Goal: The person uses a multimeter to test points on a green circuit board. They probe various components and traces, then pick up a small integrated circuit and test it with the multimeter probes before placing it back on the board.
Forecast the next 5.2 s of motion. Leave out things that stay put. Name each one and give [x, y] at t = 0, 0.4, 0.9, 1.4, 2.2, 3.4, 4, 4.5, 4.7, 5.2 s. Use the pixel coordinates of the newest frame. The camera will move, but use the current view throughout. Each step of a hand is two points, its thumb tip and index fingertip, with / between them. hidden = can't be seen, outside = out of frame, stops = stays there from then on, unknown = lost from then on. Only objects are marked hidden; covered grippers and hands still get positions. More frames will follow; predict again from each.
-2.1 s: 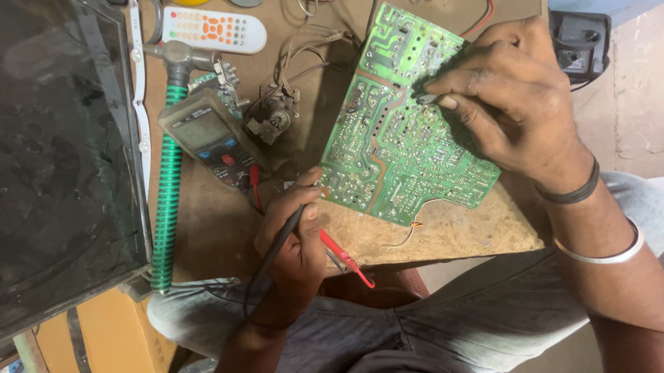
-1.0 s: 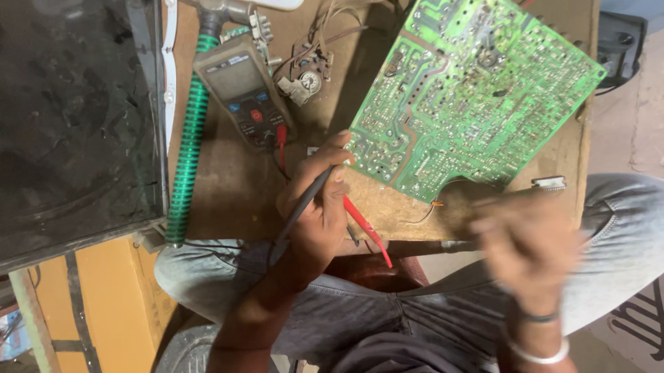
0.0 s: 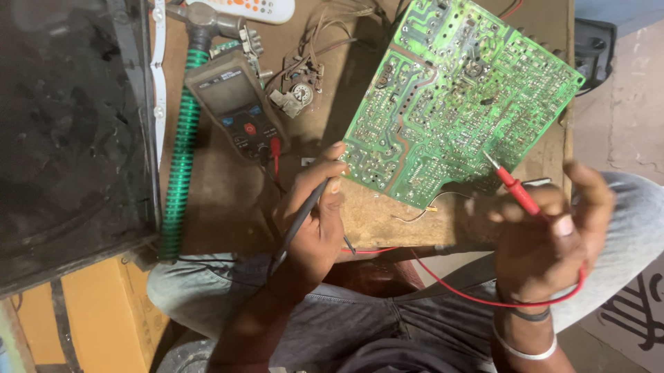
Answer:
red multimeter probe: [517, 191] [428, 294] [449, 234] [449, 229] [434, 235] [469, 228] [470, 229] [468, 227] stops
right hand: [561, 221]/[567, 193] [393, 277]/[391, 269] [425, 212]/[421, 197] [420, 202]/[419, 192] [410, 209]/[409, 196] [435, 200]/[448, 187] [437, 200]/[447, 191] stops

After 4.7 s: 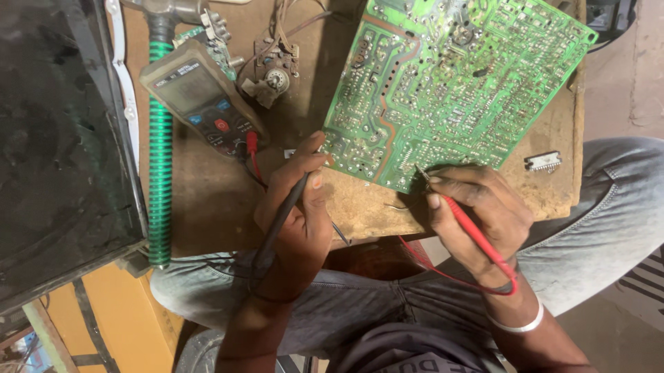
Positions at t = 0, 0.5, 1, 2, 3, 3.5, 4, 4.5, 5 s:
small integrated circuit chip: [542, 162] [542, 162] [542, 162] [542, 162] [542, 162] [542, 162] [542, 162] [519, 153] [404, 205]
red multimeter probe: [464, 221] [461, 221] [458, 219] [481, 217] [411, 225] [365, 226] [322, 235] [283, 240] [330, 224]
black multimeter probe: [287, 205] [285, 206] [289, 202] [287, 195] [309, 212] [349, 197] [324, 200] [303, 210] [319, 236]
left hand: [316, 175]/[320, 157] [313, 176]/[316, 156] [318, 176]/[321, 156] [313, 173]/[306, 155] [336, 179]/[334, 167] [368, 224]/[358, 192] [320, 252]/[324, 211] [326, 223]/[304, 211] [372, 221]/[364, 210]
right hand: [432, 192]/[441, 182] [429, 191]/[437, 180] [428, 193]/[437, 182] [445, 191]/[455, 178] [380, 220]/[392, 203] [357, 245]/[374, 242] [554, 178]/[546, 172] [527, 168]/[542, 146] [410, 219]/[421, 198]

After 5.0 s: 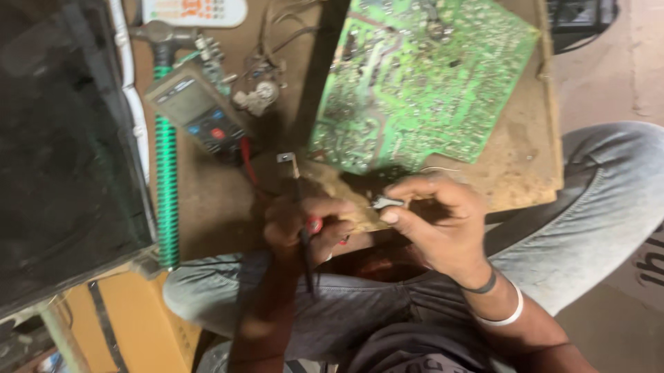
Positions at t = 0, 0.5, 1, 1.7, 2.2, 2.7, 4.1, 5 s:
green circuit board: [420, 70] [420, 70] [420, 70] [420, 70] [420, 70] [420, 70] [411, 75] [379, 86]
small integrated circuit chip: [388, 202] [369, 211] [360, 215] [376, 207] [370, 215] [371, 214] [480, 126] [422, 189]
red multimeter probe: [314, 224] [330, 224] [325, 220] [339, 229] [326, 227] [327, 227] [283, 247] [310, 220]
black multimeter probe: [304, 236] [312, 243] [309, 239] [319, 240] [310, 236] [310, 235] [269, 216] [305, 235]
left hand: [354, 218]/[345, 208] [356, 219]/[346, 212] [356, 222]/[341, 212] [366, 227]/[358, 220] [359, 219]/[354, 202] [360, 214]/[354, 203] [303, 226]/[301, 212] [329, 200]/[333, 193]
right hand: [393, 215]/[401, 193] [377, 222]/[381, 198] [370, 226]/[375, 201] [380, 220]/[387, 194] [387, 217]/[384, 194] [387, 218]/[379, 193] [475, 141]/[496, 110] [425, 201]/[428, 176]

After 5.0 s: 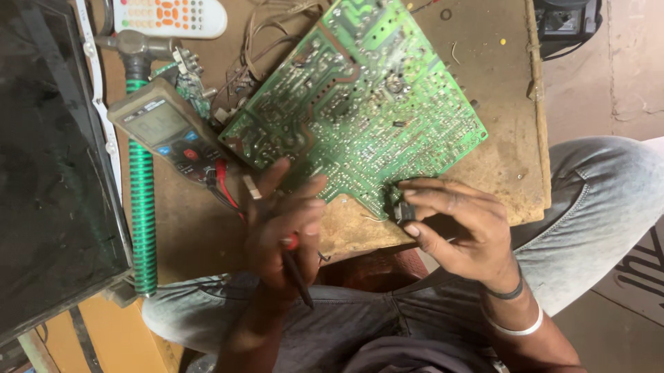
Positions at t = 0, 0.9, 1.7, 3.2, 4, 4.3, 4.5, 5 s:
green circuit board: [358, 109] [335, 122] [340, 122] [350, 114] stops
small integrated circuit chip: [403, 211] [463, 162] [397, 197] [436, 157] [431, 158] [434, 162] [442, 156] [437, 156]
red multimeter probe: [290, 241] [255, 226] [251, 234] [253, 235] [252, 235] [255, 236] [252, 237] [250, 239]
black multimeter probe: [285, 257] [257, 240] [251, 245] [257, 242] [257, 241] [259, 242] stops
left hand: [310, 221]/[314, 213] [279, 208]/[278, 192] [275, 217]/[276, 203] stops
right hand: [407, 220]/[410, 195] [461, 175]/[487, 151] [403, 200]/[410, 192] [437, 169]/[451, 154] [435, 170]/[447, 157] [439, 173]/[450, 160] [444, 165]/[456, 154] [442, 168]/[454, 155]

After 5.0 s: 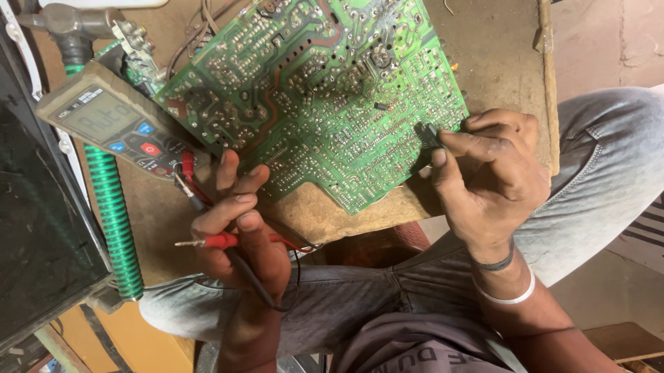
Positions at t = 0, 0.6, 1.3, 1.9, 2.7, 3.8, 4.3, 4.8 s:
small integrated circuit chip: [430, 136] [424, 137] [413, 154] [408, 157] [406, 197] [425, 150] [399, 144] [412, 125]
red multimeter probe: [220, 241] [222, 238] [225, 235] [228, 232] [236, 229] [243, 224] stops
black multimeter probe: [228, 250] [230, 247] [230, 250] [233, 245] [238, 244] [245, 240] [243, 236] [241, 235]
left hand: [247, 215]/[244, 200] [251, 215]/[246, 198] [250, 211]/[253, 192] [255, 210]/[254, 190] [261, 206]/[263, 193] [269, 204]/[267, 190] stops
right hand: [435, 149]/[448, 134] [432, 151]/[443, 138] [418, 162]/[431, 148] [415, 165]/[426, 152] [418, 198]/[411, 190] [426, 154]/[439, 136] [400, 151]/[414, 147] [410, 133]/[431, 123]

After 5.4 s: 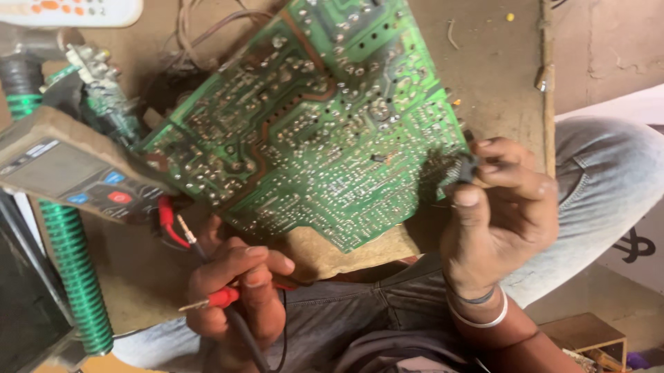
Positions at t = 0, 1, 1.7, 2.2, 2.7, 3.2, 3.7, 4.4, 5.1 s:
green circuit board: [316, 126] [318, 123] [316, 128] [317, 129] [317, 128] [319, 129] [317, 129] [328, 139] [318, 137]
small integrated circuit chip: [460, 169] [428, 169] [422, 167] [421, 170] [423, 168] [417, 172] [418, 172] [374, 208] [397, 187]
right hand: [461, 190]/[490, 177] [424, 182]/[444, 161] [422, 178]/[440, 160] [423, 184]/[440, 167] [422, 182]/[437, 166] [417, 188]/[434, 169] [416, 186]/[432, 169] [381, 218]/[390, 207] [398, 201]/[412, 192]

